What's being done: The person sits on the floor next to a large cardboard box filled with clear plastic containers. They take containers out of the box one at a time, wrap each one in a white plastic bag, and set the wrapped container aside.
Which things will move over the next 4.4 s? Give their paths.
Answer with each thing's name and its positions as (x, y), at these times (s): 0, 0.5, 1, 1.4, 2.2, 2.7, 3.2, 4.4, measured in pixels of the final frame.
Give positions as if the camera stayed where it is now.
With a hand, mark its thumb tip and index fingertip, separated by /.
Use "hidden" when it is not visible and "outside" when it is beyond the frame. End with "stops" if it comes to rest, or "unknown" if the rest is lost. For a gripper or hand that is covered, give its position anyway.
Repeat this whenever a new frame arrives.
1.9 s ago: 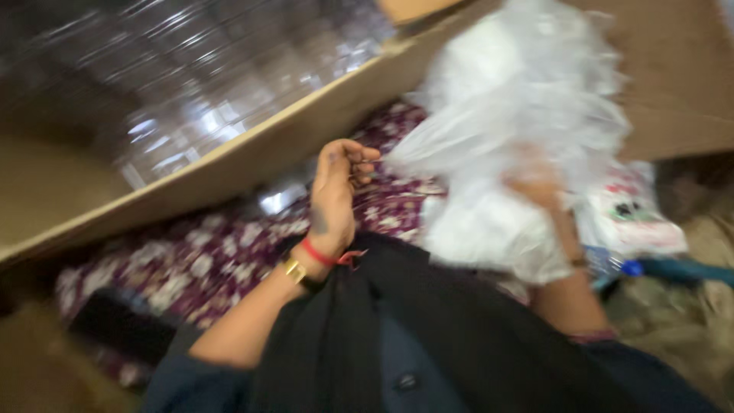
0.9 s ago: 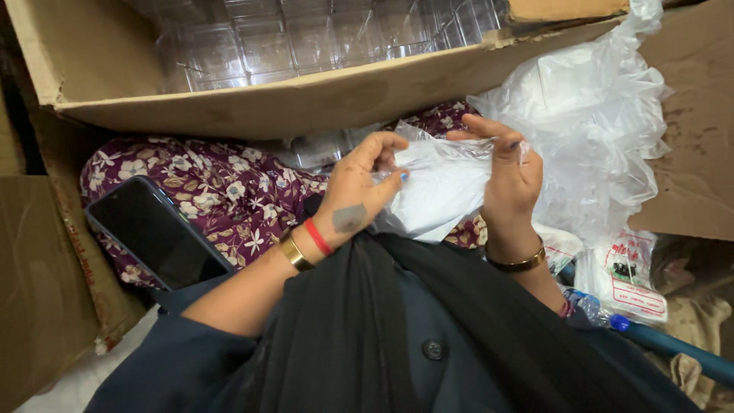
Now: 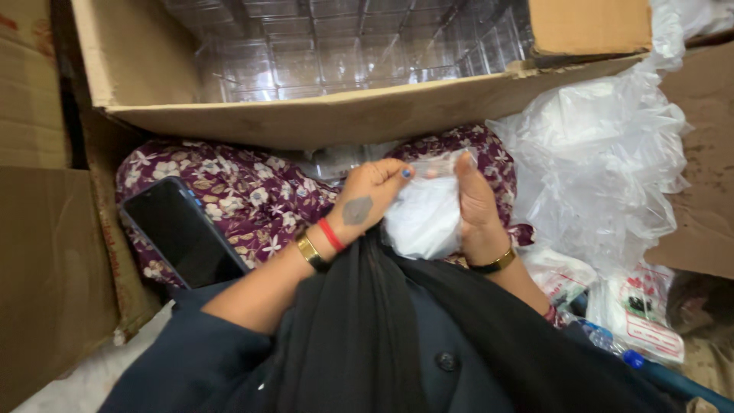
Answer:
white plastic bag: (427, 210) (369, 181) (359, 175) (364, 168) (440, 232) (521, 240) (563, 233) (522, 212)
left hand: (409, 173)/(408, 180) (319, 132)/(329, 134) (303, 123)/(316, 131) (300, 129)/(322, 131) (431, 175)/(433, 177) (350, 90)/(338, 67) (341, 122)/(321, 135) (226, 74)/(219, 45)
right hand: (466, 153)/(433, 165) (362, 143)/(355, 141) (359, 134)/(359, 121) (358, 133)/(355, 126) (467, 228)/(468, 222) (569, 218)/(607, 214) (580, 198)/(595, 185) (432, 195)/(441, 193)

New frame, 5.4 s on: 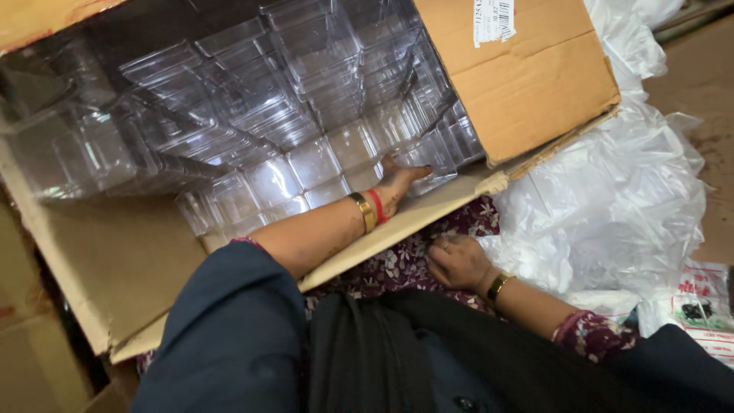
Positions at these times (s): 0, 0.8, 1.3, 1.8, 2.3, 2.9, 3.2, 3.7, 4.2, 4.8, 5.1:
white plastic bag: (525, 262) (477, 249) (441, 229) (509, 254) (507, 253) (510, 255) (509, 256) (509, 252) (509, 255) (491, 267) (464, 272)
clear plastic container: (427, 164) (348, 267) (334, 237) (331, 272) (331, 272) (331, 272) (331, 272) (331, 272) (331, 272) hidden hidden
small stack of clear plastic containers: hidden (237, 196) (237, 196) (237, 196) (242, 192) (249, 199) (259, 229) (263, 234) (254, 236) (342, 303) (345, 255)
left hand: (431, 167)/(388, 154) (349, 278)/(320, 241) (336, 237)/(313, 225) (205, 206)/(200, 193) (227, 199)/(218, 198) (249, 187)/(233, 192) (265, 233)/(264, 206) (285, 211)/(280, 212) (269, 231)/(272, 214) (317, 295)/(321, 257) (326, 248)/(326, 239)
right hand: (430, 262)/(435, 255) (371, 271)/(367, 244) (336, 247)/(346, 228) (464, 211)/(468, 204) (463, 215)/(468, 215) (464, 213)/(476, 223) (464, 217)/(468, 217) (466, 215)/(469, 215) (465, 210)/(472, 216) (411, 230)/(404, 224) (363, 268)/(372, 262)

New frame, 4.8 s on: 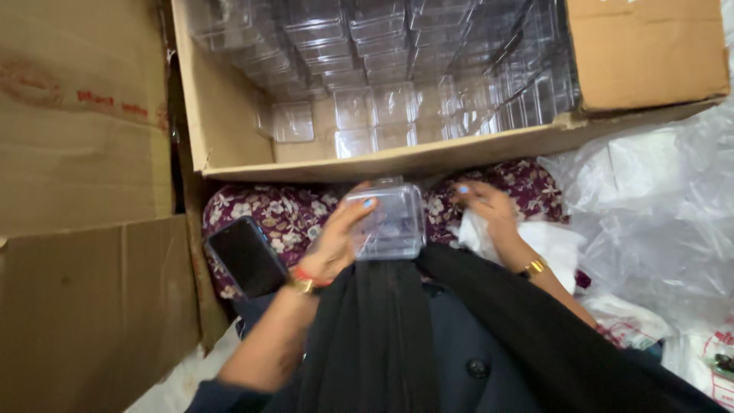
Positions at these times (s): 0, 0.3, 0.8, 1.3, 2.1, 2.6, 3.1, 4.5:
white plastic bag: (528, 247) (499, 246) (529, 262) (541, 267) (547, 270) (550, 268) (547, 266) (484, 262)
small stack of clear plastic containers: (388, 220) (391, 199) (385, 203) (385, 203) (385, 203) (385, 203) (385, 203) hidden
small stack of clear plastic containers: (353, 109) (353, 109) (353, 109) (350, 116) (342, 132) (340, 164) (358, 105) (392, 197)
left hand: (371, 201)/(378, 180) (375, 188)/(376, 183) (353, 175)/(334, 150) (356, 115)/(340, 126) (330, 125)/(339, 107) (356, 155)/(354, 155) (358, 95)/(373, 46) (478, 238)/(466, 206)
right hand: (461, 191)/(455, 187) (406, 212)/(413, 214) (487, 203)/(486, 199) (500, 209)/(504, 205) (505, 211)/(506, 211) (505, 209)/(507, 209) (505, 201)/(507, 202) (499, 187)/(491, 186)

